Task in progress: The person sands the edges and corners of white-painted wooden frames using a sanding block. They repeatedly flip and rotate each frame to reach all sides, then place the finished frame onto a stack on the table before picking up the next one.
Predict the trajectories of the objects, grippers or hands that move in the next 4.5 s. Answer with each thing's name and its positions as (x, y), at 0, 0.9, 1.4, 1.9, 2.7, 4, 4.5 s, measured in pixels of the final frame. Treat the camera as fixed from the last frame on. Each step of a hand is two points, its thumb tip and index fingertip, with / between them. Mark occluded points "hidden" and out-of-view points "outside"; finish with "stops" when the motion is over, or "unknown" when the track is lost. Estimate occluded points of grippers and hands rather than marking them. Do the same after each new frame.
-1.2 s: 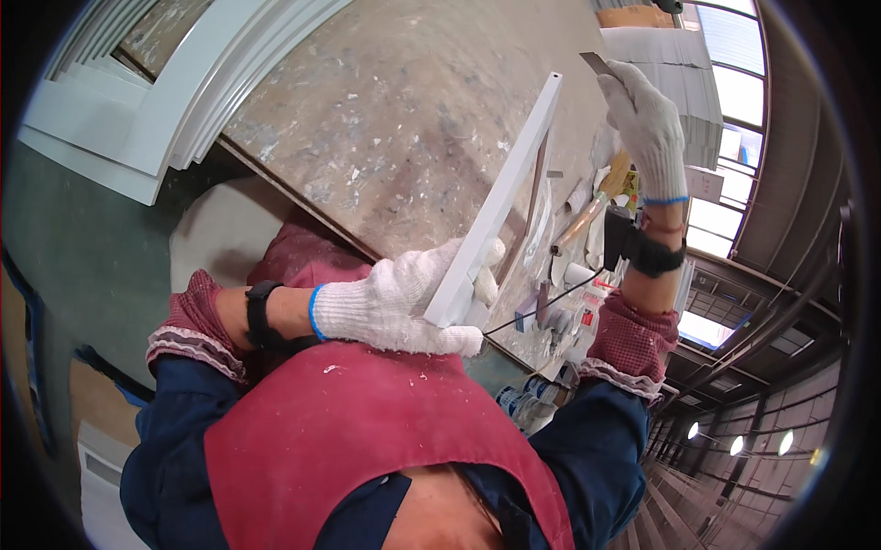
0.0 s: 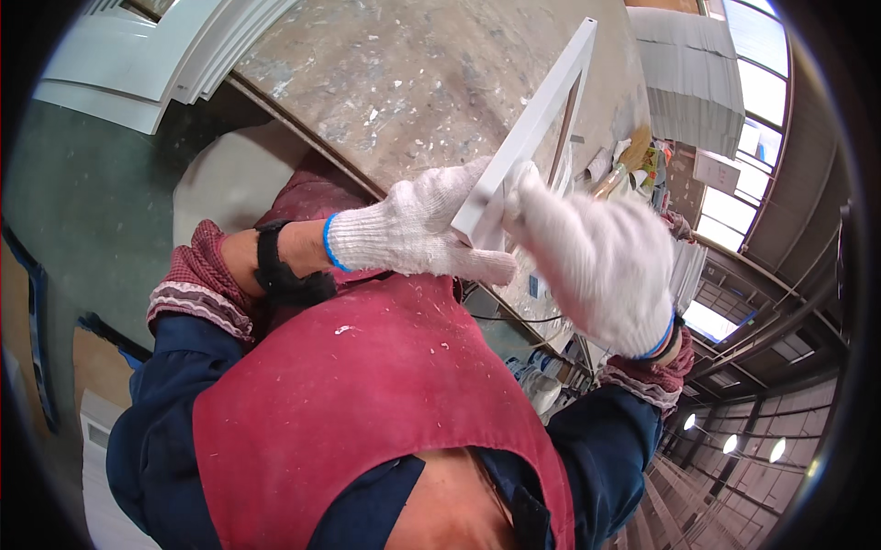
white wooden frame: (537, 135) (597, 149) (565, 146) (520, 170) (449, 167) (538, 116) outside
thin gray sanding tool: hidden hidden (566, 179) (505, 254) (546, 237) hidden hidden
left hand: (503, 269)/(525, 183) (531, 296)/(577, 206) (515, 289)/(563, 193) (472, 227)/(504, 154) (320, 157)/(326, 168) (392, 317)/(375, 234) (168, 246)/(163, 163)
right hand: (532, 227)/(530, 191) (583, 304)/(568, 289) (568, 214)/(575, 170) (509, 278)/(516, 238) (538, 244)/(544, 238) (670, 140)/(653, 125) outside

